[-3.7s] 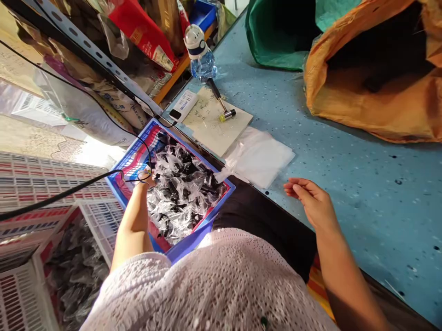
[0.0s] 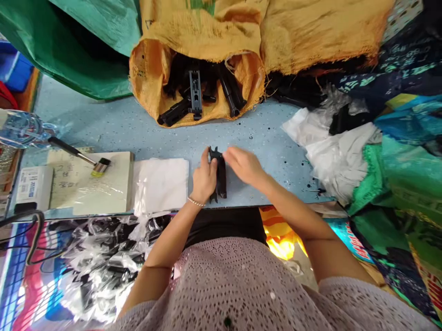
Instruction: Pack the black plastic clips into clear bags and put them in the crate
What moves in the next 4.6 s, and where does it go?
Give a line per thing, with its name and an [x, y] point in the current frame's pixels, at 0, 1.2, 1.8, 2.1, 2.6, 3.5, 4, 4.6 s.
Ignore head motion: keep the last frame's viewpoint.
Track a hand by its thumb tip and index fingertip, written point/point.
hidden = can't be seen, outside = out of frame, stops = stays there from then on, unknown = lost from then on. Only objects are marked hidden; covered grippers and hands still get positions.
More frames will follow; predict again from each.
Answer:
black plastic clip: [218, 174] [265, 154] stops
black plastic clip: hidden [203, 162] [246, 163] stops
black plastic clip: hidden hidden [181, 134] [197, 165] [196, 166] [225, 174] stops
black plastic clip: hidden hidden hidden hidden hidden [197, 155] [197, 163] [216, 180]
left hand: [219, 159]/[213, 150] [200, 153]/[198, 144] [175, 148]/[192, 139] [199, 154]/[205, 149] [194, 155]/[192, 148] [210, 157]/[207, 159] [195, 161]/[205, 166] [215, 176]/[207, 167]
right hand: [224, 151]/[226, 157] [213, 181]/[222, 188] [201, 130]/[194, 142] [206, 145]/[215, 152] [208, 173]/[217, 180] [209, 171]/[208, 165] [205, 187]/[212, 188] [202, 132]/[195, 130]

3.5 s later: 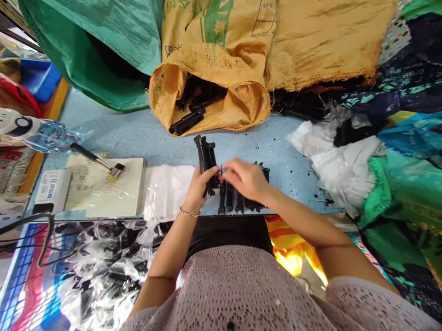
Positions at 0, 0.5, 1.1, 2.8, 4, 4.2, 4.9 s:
black plastic clip: [207, 164] [207, 171] [223, 188] [225, 163] stops
black plastic clip: [188, 121] [188, 121] [188, 121] [222, 186] [182, 193] [184, 196] [188, 182]
clear plastic bag: hidden hidden hidden [172, 190] [172, 190] [172, 190] [189, 182]
left hand: [220, 165]/[216, 167] [205, 169]/[214, 174] [223, 184]/[214, 175] unknown
right hand: [220, 178]/[218, 173] [214, 194]/[220, 196] [213, 142]/[205, 140] [231, 210]/[225, 192] [194, 207]/[189, 189] [197, 208]/[192, 185] [194, 201]/[194, 185]

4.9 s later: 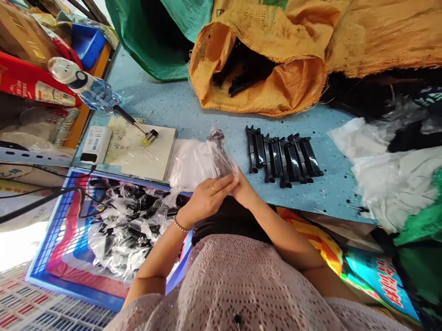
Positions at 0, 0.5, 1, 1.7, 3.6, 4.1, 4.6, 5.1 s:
black plastic clip: [275, 159] [275, 159] [275, 159] [275, 159] [265, 161] [246, 160] [222, 155] [214, 174]
black plastic clip: [256, 148] [256, 148] [244, 154] [206, 165] hidden hidden hidden hidden
black plastic clip: [220, 156] [143, 236] hidden hidden hidden hidden hidden hidden
clear plastic bag: [218, 158] [153, 238] hidden hidden hidden hidden hidden hidden
left hand: [217, 190]/[234, 176] [136, 242]/[144, 229] [159, 212]/[153, 221] [200, 172]/[200, 173] unknown
right hand: [221, 177]/[222, 162] [242, 166]/[235, 161] [254, 161]/[255, 150] [217, 172]/[212, 171] [270, 169]/[273, 158] [250, 170]/[245, 164] [226, 168]/[223, 163] [223, 180]/[218, 180]

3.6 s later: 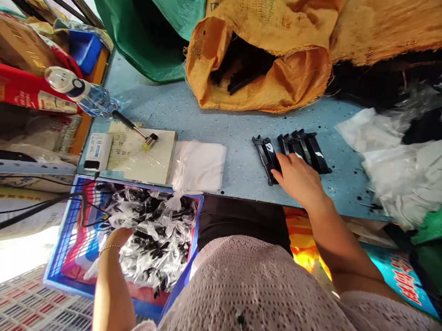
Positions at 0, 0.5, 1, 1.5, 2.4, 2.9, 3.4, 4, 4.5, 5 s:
black plastic clip: [293, 149] [293, 149] [293, 149] [293, 149] [293, 149] [278, 157] [212, 152] [217, 171] [153, 233] hidden
black plastic clip: [268, 159] [247, 159] [221, 156] [214, 177] hidden hidden hidden hidden hidden hidden
clear plastic bag: hidden hidden hidden hidden [199, 166] [199, 166] [199, 169] [212, 166] [161, 233] hidden
right hand: [273, 168]/[276, 156] [253, 170]/[247, 163] [227, 169]/[224, 164] [225, 182]/[220, 181] [272, 165]/[268, 158] [289, 167]/[291, 151] [222, 163]/[218, 162] [227, 180]/[226, 179] [268, 169]/[262, 161] [314, 166]/[314, 161]

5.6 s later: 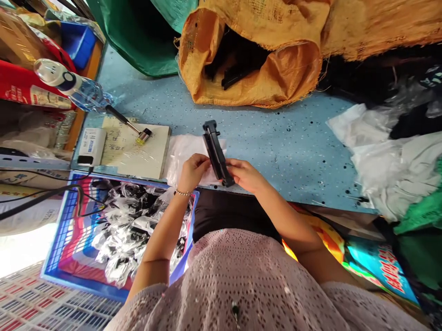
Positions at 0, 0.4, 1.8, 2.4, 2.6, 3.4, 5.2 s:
black plastic clip: [217, 154] [224, 168] [203, 152] [137, 245] [121, 238] hidden hidden
clear plastic bag: [194, 158] [199, 159] [202, 151] [151, 248] [132, 238] hidden hidden
left hand: [206, 161]/[205, 162] [194, 161]/[201, 148] [213, 189]/[206, 167] [148, 249]/[154, 241] [135, 235]/[133, 233] [172, 169]/[177, 167] unknown
right hand: [226, 168]/[220, 164] [234, 178]/[225, 180] [214, 170]/[220, 169] [201, 169]/[201, 158] [203, 168]/[204, 157] [193, 174]/[184, 162] [239, 138]/[232, 139]

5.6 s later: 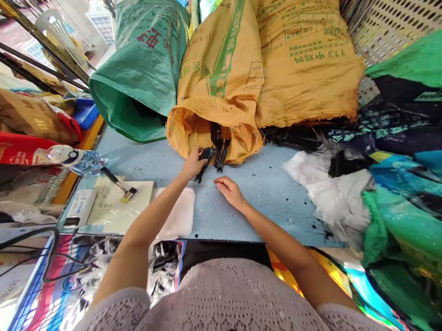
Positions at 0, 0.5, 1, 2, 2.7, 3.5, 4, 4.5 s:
black plastic clip: [204, 162] [222, 200] [214, 193] [239, 211] stops
black plastic clip: [222, 154] [222, 154] [222, 154] [208, 189] [228, 205] [230, 210] stops
black plastic clip: hidden hidden hidden hidden hidden [218, 187] [217, 204] [221, 205]
left hand: [209, 160]/[209, 150] [225, 192]/[225, 187] [212, 183]/[216, 191] [207, 182]/[212, 185] [229, 201]/[218, 183] [223, 187]/[218, 173] [219, 195]/[213, 188] [232, 192]/[230, 179]
right hand: [218, 184]/[214, 183] [228, 182]/[228, 179] [218, 215]/[224, 218] [217, 168]/[221, 185] [296, 147]/[300, 137] [228, 174]/[233, 182] [276, 137]/[276, 138] unknown

